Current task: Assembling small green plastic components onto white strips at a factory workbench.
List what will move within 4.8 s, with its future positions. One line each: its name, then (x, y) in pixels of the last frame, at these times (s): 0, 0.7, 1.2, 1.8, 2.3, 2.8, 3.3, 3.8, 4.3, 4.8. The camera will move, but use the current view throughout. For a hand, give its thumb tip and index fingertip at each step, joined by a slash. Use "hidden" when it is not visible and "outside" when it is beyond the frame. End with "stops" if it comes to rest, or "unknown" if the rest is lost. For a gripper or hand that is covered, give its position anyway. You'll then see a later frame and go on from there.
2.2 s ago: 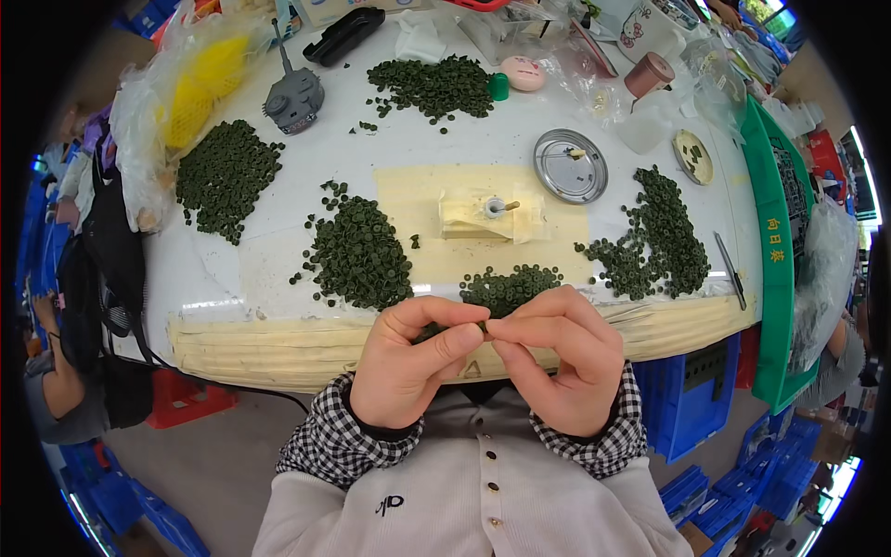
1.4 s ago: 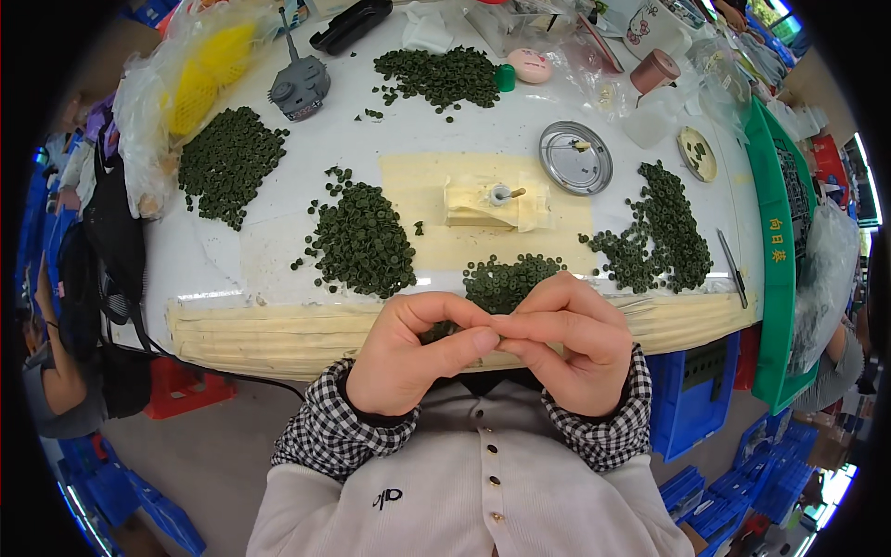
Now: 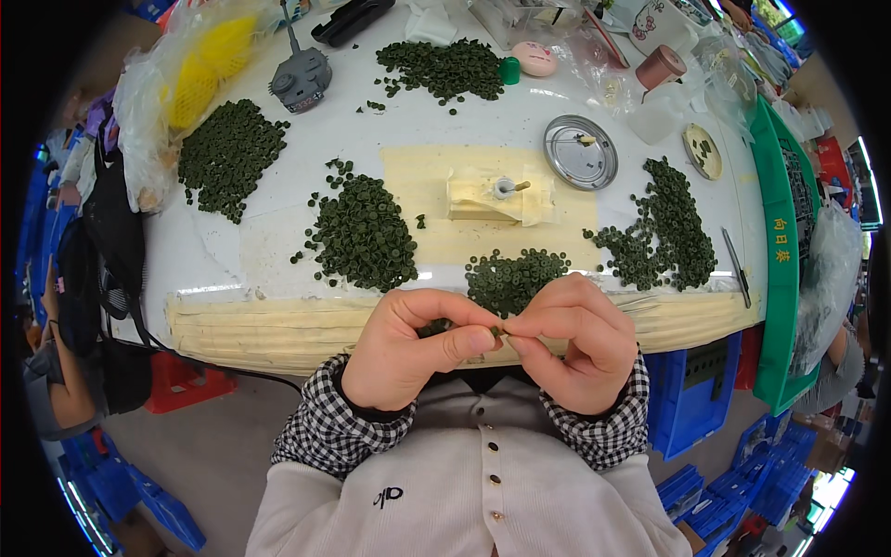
handful of small green plastic parts: (433, 327) (432, 330) (434, 334) (435, 325) (426, 331) (418, 333) (359, 298) (374, 316) (391, 317) (408, 318)
left hand: (481, 338)/(495, 326) (491, 336)/(498, 315) (490, 332)/(504, 311) (487, 328)/(498, 322) (481, 328)/(488, 322) (468, 318)/(473, 314) (349, 270)/(367, 252) (361, 272)/(397, 260) (430, 297)/(455, 275) (445, 303)/(464, 282)
right hand: (516, 335)/(517, 319) (513, 327)/(515, 318) (511, 326)/(523, 310) (510, 325)/(514, 314) (511, 326)/(507, 315) (501, 322)/(500, 302) (478, 315)/(484, 304) (474, 308)/(484, 297) (516, 296)/(510, 275) (519, 304)/(516, 286)

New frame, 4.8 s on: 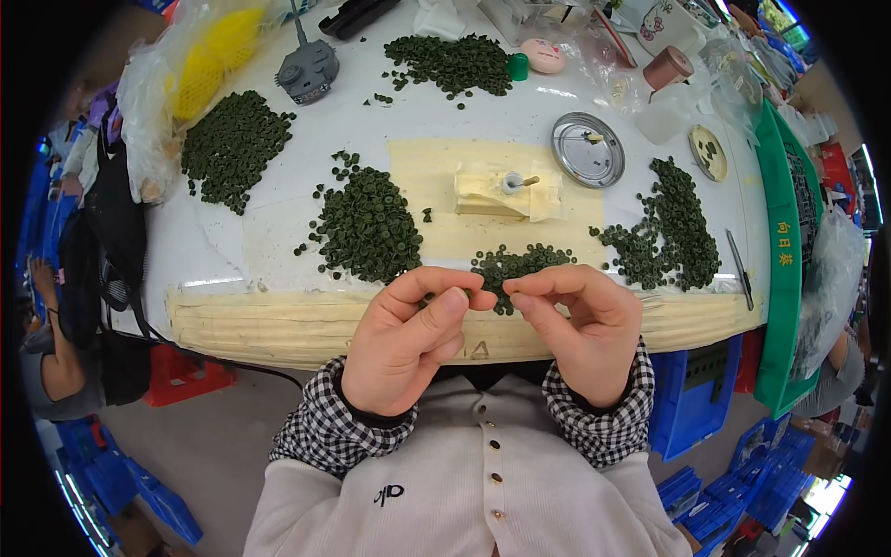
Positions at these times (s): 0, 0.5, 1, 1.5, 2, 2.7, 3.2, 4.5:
handful of small green plastic parts: (412, 312) (430, 313) (423, 313) (415, 318) (417, 313) (434, 324) (427, 329) (381, 310)
small green plastic wheel: hidden (481, 307) (484, 305) (487, 305) (488, 302) (500, 332) (496, 322) hidden
left hand: (450, 298)/(470, 277) (467, 323)/(473, 292) (479, 322)/(472, 295) (479, 322)/(474, 302) (477, 316)/(473, 294) (492, 341)/(494, 323) (483, 327)/(489, 321) (375, 266)/(408, 240)
right hand: (524, 300)/(521, 282) (511, 312)/(515, 297) (504, 311)/(505, 294) (505, 310)/(501, 292) (510, 317)/(500, 293) (513, 333)/(514, 320) (511, 326)/(513, 312) (537, 295)/(549, 284)

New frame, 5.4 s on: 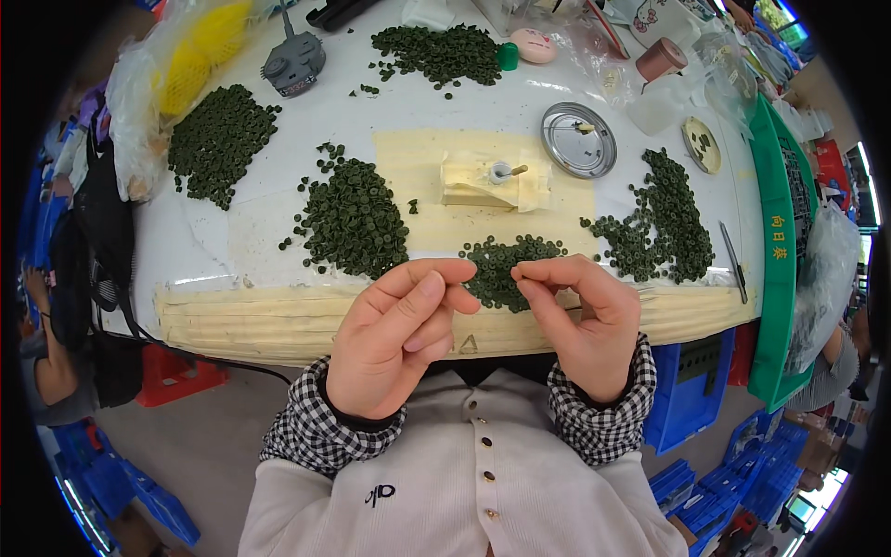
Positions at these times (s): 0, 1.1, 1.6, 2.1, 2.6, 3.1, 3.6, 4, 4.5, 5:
handful of small green plastic parts: hidden (427, 303) (424, 310) (420, 316) (425, 324) (412, 329) (414, 323) (415, 324) (409, 320) (419, 318)
small green plastic wheel: hidden (478, 294) (487, 302) (487, 307) (496, 323) (495, 315) (492, 310) (493, 312) (483, 307) (490, 318)
left hand: (429, 277)/(460, 275) (460, 296)/(478, 279) (478, 317)/(478, 289) (477, 324)/(473, 301) (480, 335)/(485, 318) (479, 332)/(486, 317) (474, 326)/(478, 308) (476, 325)/(480, 309) (472, 316)/(475, 277) (474, 316)/(479, 286)
right hand: (529, 285)/(529, 264) (518, 306)/(526, 292) (504, 311)/(509, 296) (501, 309)/(508, 299) (508, 326)/(520, 300) (509, 306)/(509, 285) (507, 300)/(502, 278) (502, 303)/(504, 277) (507, 310)/(499, 289) (500, 322)/(499, 301)

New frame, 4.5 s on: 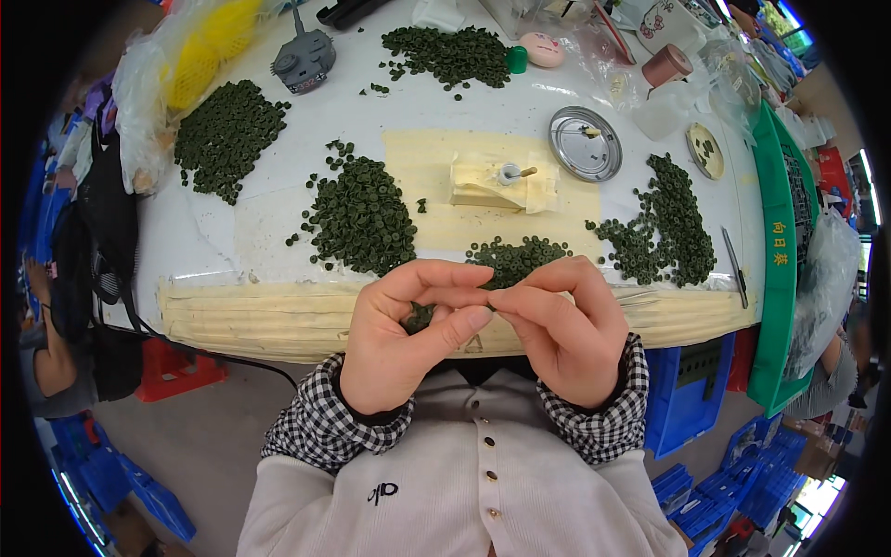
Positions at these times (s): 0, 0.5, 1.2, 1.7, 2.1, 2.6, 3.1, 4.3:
handful of small green plastic parts: (416, 317) (426, 316) (424, 324) (423, 328) (419, 329) hidden hidden (414, 299)
small green plastic wheel: (490, 306) (496, 317) (499, 317) (495, 316) (490, 317) (489, 327) (438, 277) hidden
left hand: (478, 315)/(483, 277) (481, 315)/(486, 285) (480, 323)/(487, 318) (479, 323)/(483, 312) (475, 324)/(482, 313) (466, 333)/(476, 319) (424, 293)/(422, 280) (401, 267)/(429, 287)
right hand: (513, 309)/(507, 289) (506, 321)/(506, 300) (513, 317)/(507, 298) (510, 319)/(503, 300) (506, 319)/(497, 302) (505, 324)/(497, 308) (541, 295)/(542, 278) (545, 275)/(549, 268)

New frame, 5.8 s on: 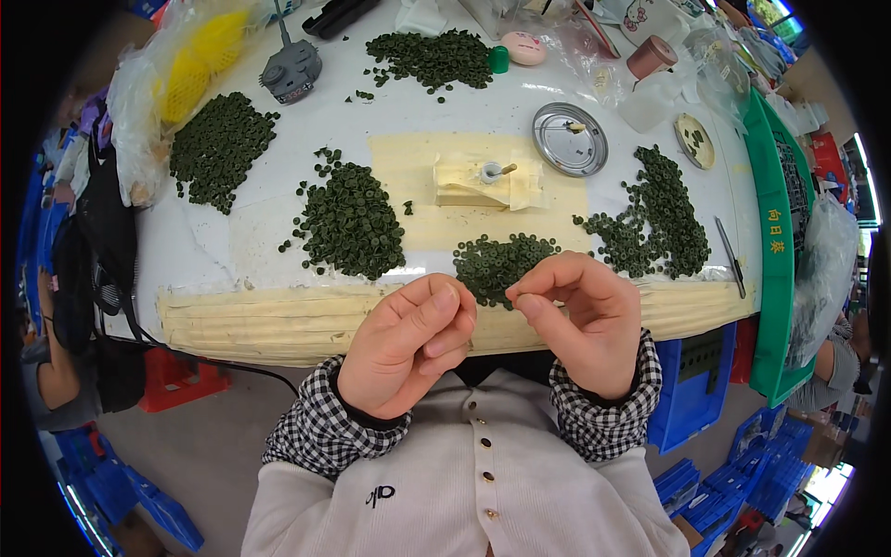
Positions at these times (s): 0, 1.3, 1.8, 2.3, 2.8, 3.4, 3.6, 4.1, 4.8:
handful of small green plastic parts: hidden hidden (416, 318) (411, 319) (432, 330) (420, 333) (421, 335) (415, 340) (352, 302)
small green plastic wheel: hidden hidden (478, 315) (470, 311) (490, 341) (488, 332) (488, 332) (487, 333) hidden
left hand: (444, 290)/(468, 301) (448, 298)/(464, 282) (463, 330)/(460, 309) (452, 330)/(451, 311) (477, 348)/(479, 339) (474, 334)/(479, 331) (474, 332)/(484, 330) (471, 338)/(477, 331) (342, 256)/(367, 258)
right hand: (524, 305)/(523, 287) (505, 312)/(510, 299) (498, 314)/(505, 307) (491, 324)/(492, 314) (504, 344)/(506, 332) (500, 337)/(504, 322) (497, 338)/(502, 324) (503, 339)/(498, 325) (566, 289)/(574, 278)

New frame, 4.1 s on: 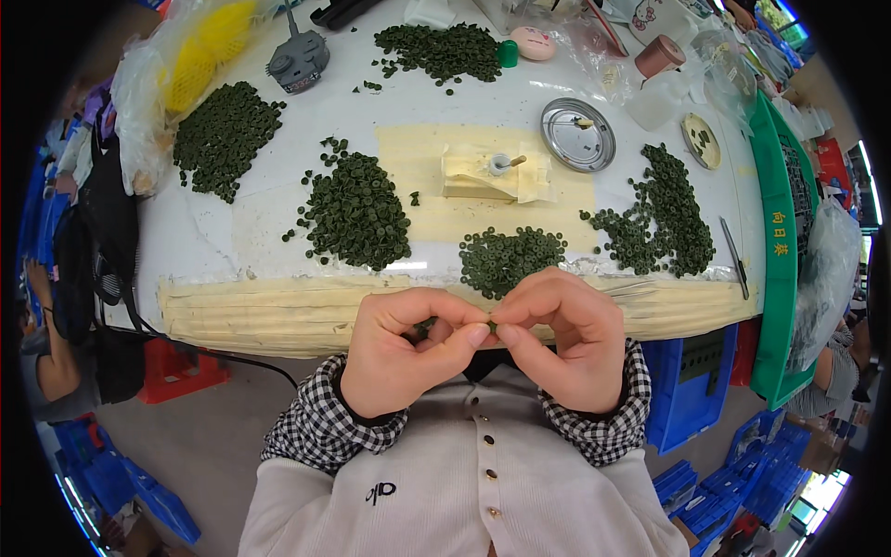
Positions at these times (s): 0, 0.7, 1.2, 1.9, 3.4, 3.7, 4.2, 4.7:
handful of small green plastic parts: (419, 331) (355, 292) (373, 307) (390, 327) (422, 310) (421, 313) (419, 312) (428, 321)
small green plastic wheel: hidden hidden hidden hidden (475, 304) (479, 307) (479, 309) (488, 332)
left hand: (475, 330)/(482, 324) (346, 246)/(371, 248) (364, 261)/(391, 240) (390, 263)/(424, 255) (460, 314)/(468, 292) (464, 316)/(470, 297) (464, 313)/(468, 298) (476, 340)/(481, 320)
right hand: (508, 332)/(504, 317) (571, 284)/(580, 272) (541, 277)/(545, 265) (503, 319)/(492, 304) (505, 307)/(508, 296) (502, 310)/(507, 300) (502, 330)/(498, 307) (502, 339)/(503, 326)

